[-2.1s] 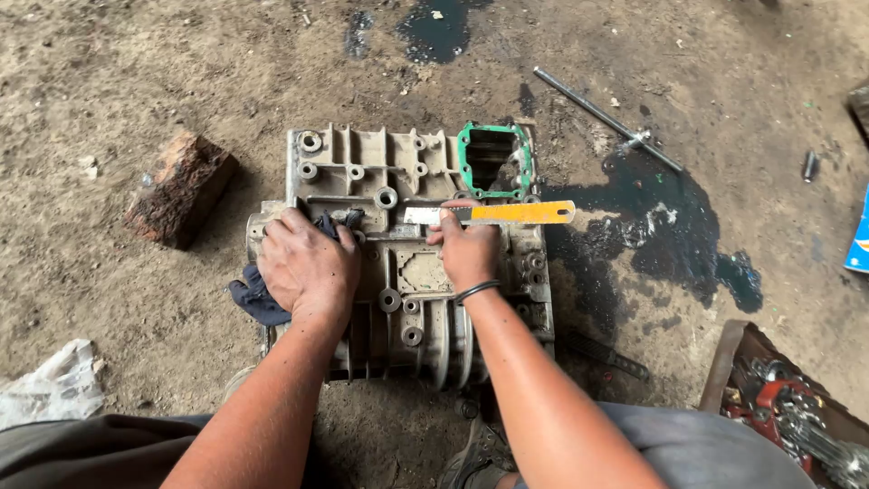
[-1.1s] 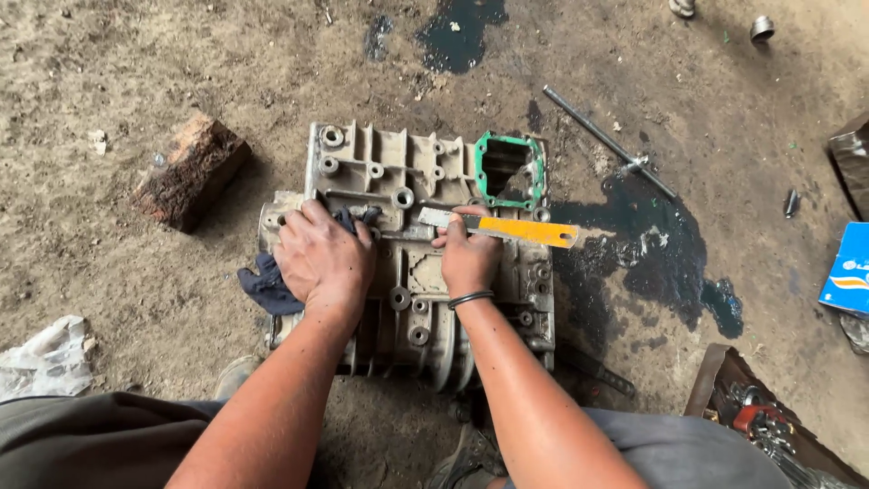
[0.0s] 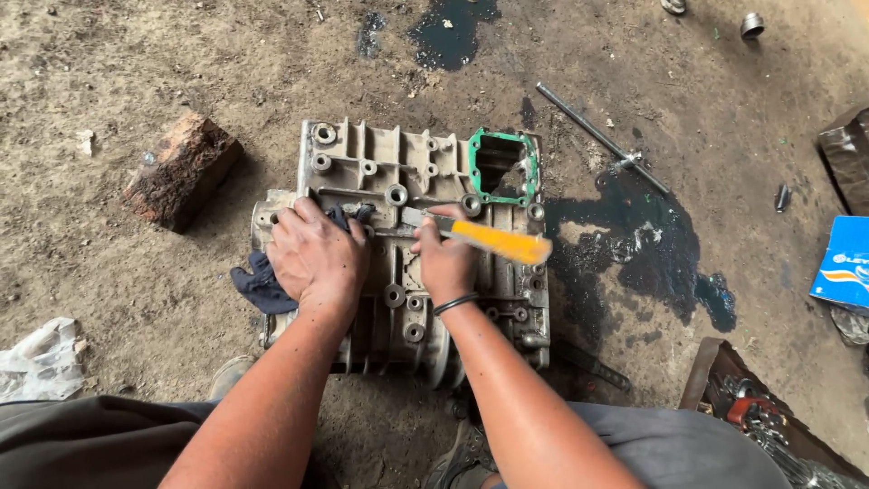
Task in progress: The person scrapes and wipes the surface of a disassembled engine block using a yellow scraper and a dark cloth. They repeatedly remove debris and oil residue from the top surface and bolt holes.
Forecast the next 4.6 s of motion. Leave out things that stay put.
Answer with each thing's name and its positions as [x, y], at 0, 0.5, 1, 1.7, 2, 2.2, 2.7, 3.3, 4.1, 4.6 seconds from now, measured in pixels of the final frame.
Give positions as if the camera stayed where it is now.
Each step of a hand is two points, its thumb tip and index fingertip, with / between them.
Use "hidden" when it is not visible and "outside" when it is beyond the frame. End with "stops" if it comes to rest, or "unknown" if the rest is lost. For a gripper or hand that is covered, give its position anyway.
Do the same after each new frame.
yellow hacksaw blade scraper: [478, 235] [485, 170] [492, 163] [500, 154] [499, 147] [449, 171] [387, 210] [490, 164] [482, 181] [460, 205]
left hand: [350, 223]/[305, 214] [355, 221]/[309, 209] [357, 217]/[310, 208] [362, 219]/[316, 208] stops
right hand: [425, 219]/[428, 212] [419, 197]/[426, 227] [419, 213]/[429, 221] [443, 206]/[447, 218] [429, 194]/[424, 204] [440, 206]/[444, 216] [421, 218]/[432, 225] [446, 202]/[450, 204] [443, 201]/[450, 201] [429, 201]/[437, 206]

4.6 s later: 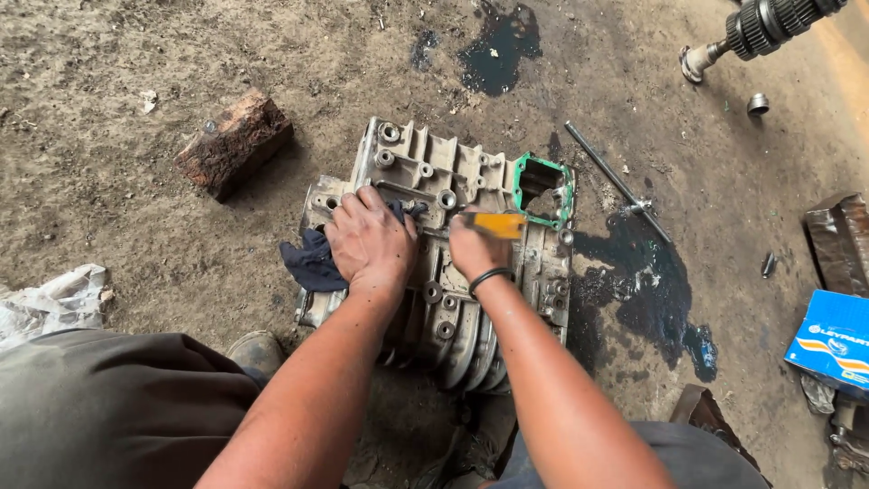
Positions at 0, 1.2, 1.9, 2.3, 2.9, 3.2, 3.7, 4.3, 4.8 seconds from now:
yellow hacksaw blade scraper: [489, 223] [518, 233] [468, 248] [486, 241] [486, 229] [518, 219] [500, 222] [491, 224] [522, 209]
right hand: [461, 214]/[466, 221] [477, 223]/[481, 230] [459, 232]/[463, 240] [459, 227]/[462, 229] [464, 226]/[464, 234] [474, 220]/[475, 227] [452, 219]/[453, 236] [465, 215]/[471, 221] [456, 212]/[454, 234]

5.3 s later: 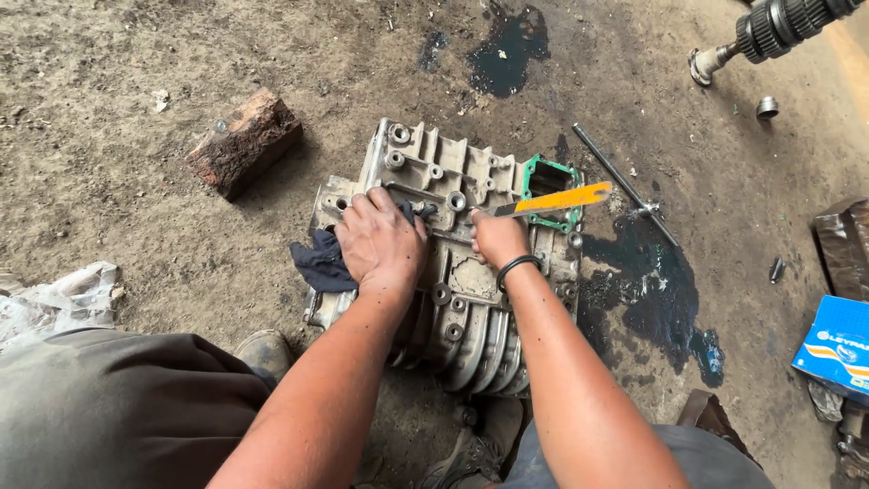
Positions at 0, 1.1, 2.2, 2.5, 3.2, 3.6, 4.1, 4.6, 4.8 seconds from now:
yellow hacksaw blade scraper: [538, 204] [534, 188] [534, 155] [523, 139] [534, 167] [526, 152] [523, 171] [535, 190] [541, 209]
right hand: [474, 212]/[473, 236] [469, 207]/[468, 220] [481, 207]/[489, 226] [475, 202]/[485, 214] [469, 207]/[471, 217] [468, 208]/[479, 224] [459, 210]/[465, 229] [466, 211]/[472, 233] [464, 215]/[469, 239]

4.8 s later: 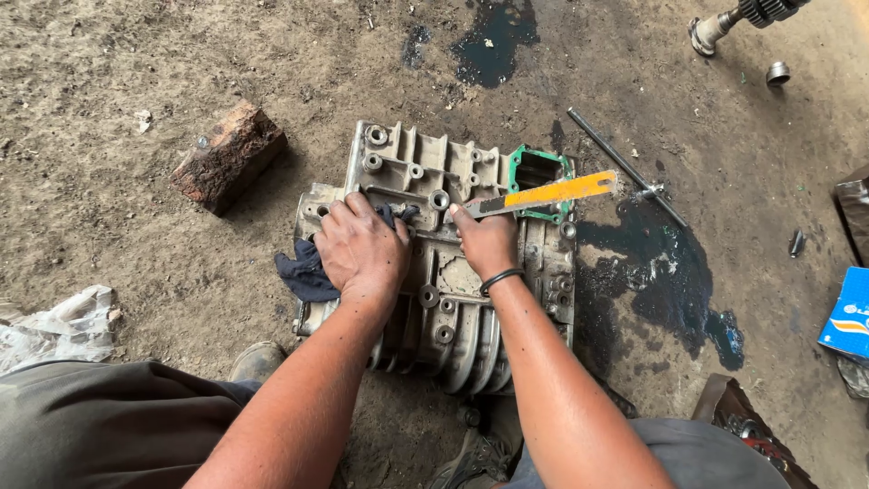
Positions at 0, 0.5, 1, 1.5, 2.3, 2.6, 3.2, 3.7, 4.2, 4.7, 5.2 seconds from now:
yellow hacksaw blade scraper: [532, 197] [524, 242] [530, 232] [528, 238] [527, 239] [520, 248] [504, 264] [514, 263] [510, 255] [510, 254] [521, 252]
right hand: [454, 210]/[461, 234] [460, 217]/[466, 215] [479, 215]/[481, 219] [474, 219]/[471, 226] [476, 224]/[464, 250] [476, 224]/[474, 227] [461, 235]/[459, 238] [468, 236]/[454, 262] [461, 235]/[445, 261] [458, 231]/[444, 254] [470, 233]/[455, 258]

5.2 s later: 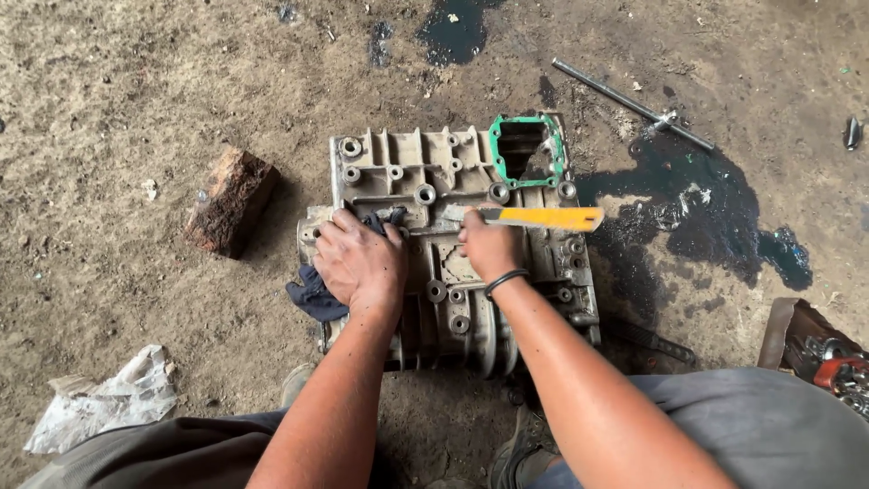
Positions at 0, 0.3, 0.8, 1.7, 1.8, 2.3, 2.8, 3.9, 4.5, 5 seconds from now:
yellow hacksaw blade scraper: [523, 216] [522, 184] [462, 196] [492, 163] [508, 165] [501, 190] [518, 184] [472, 172] [507, 156] [525, 166]
right hand: [466, 211]/[460, 238] [454, 193]/[445, 216] [444, 210]/[456, 223] [446, 198]/[445, 213] [459, 192]/[458, 212] [453, 205]/[456, 219] [464, 201]/[456, 220] [457, 193]/[462, 203] [447, 185]/[443, 196] [474, 188]/[475, 212]

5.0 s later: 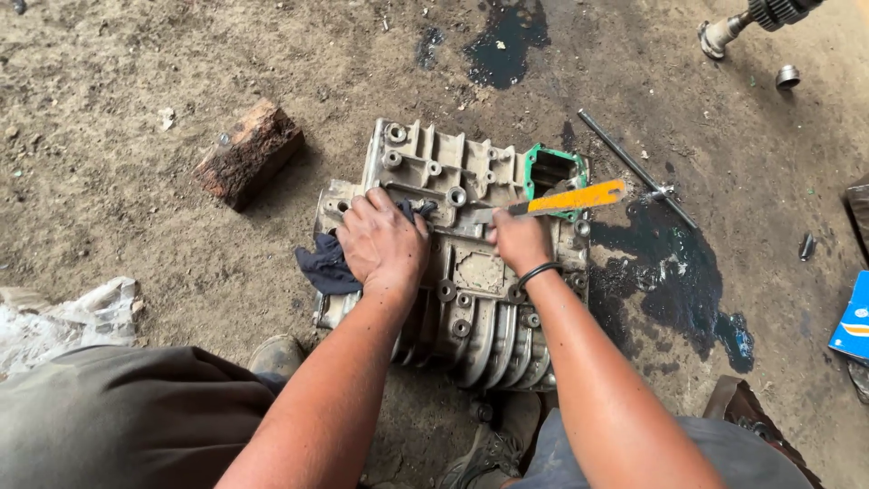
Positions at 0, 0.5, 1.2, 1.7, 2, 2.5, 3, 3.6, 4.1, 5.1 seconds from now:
yellow hacksaw blade scraper: [549, 204] [554, 189] [534, 169] [543, 141] [519, 139] [526, 119] [524, 145] [545, 151] [535, 138] [549, 202]
right hand: [497, 211]/[490, 234] [501, 216]/[499, 234] [476, 202]/[473, 211] [493, 191]/[508, 210] [475, 194]/[478, 204] [491, 191]/[496, 206] [477, 196]/[477, 214] [492, 198]/[501, 219] [489, 204]/[499, 225] [486, 217]/[494, 209]

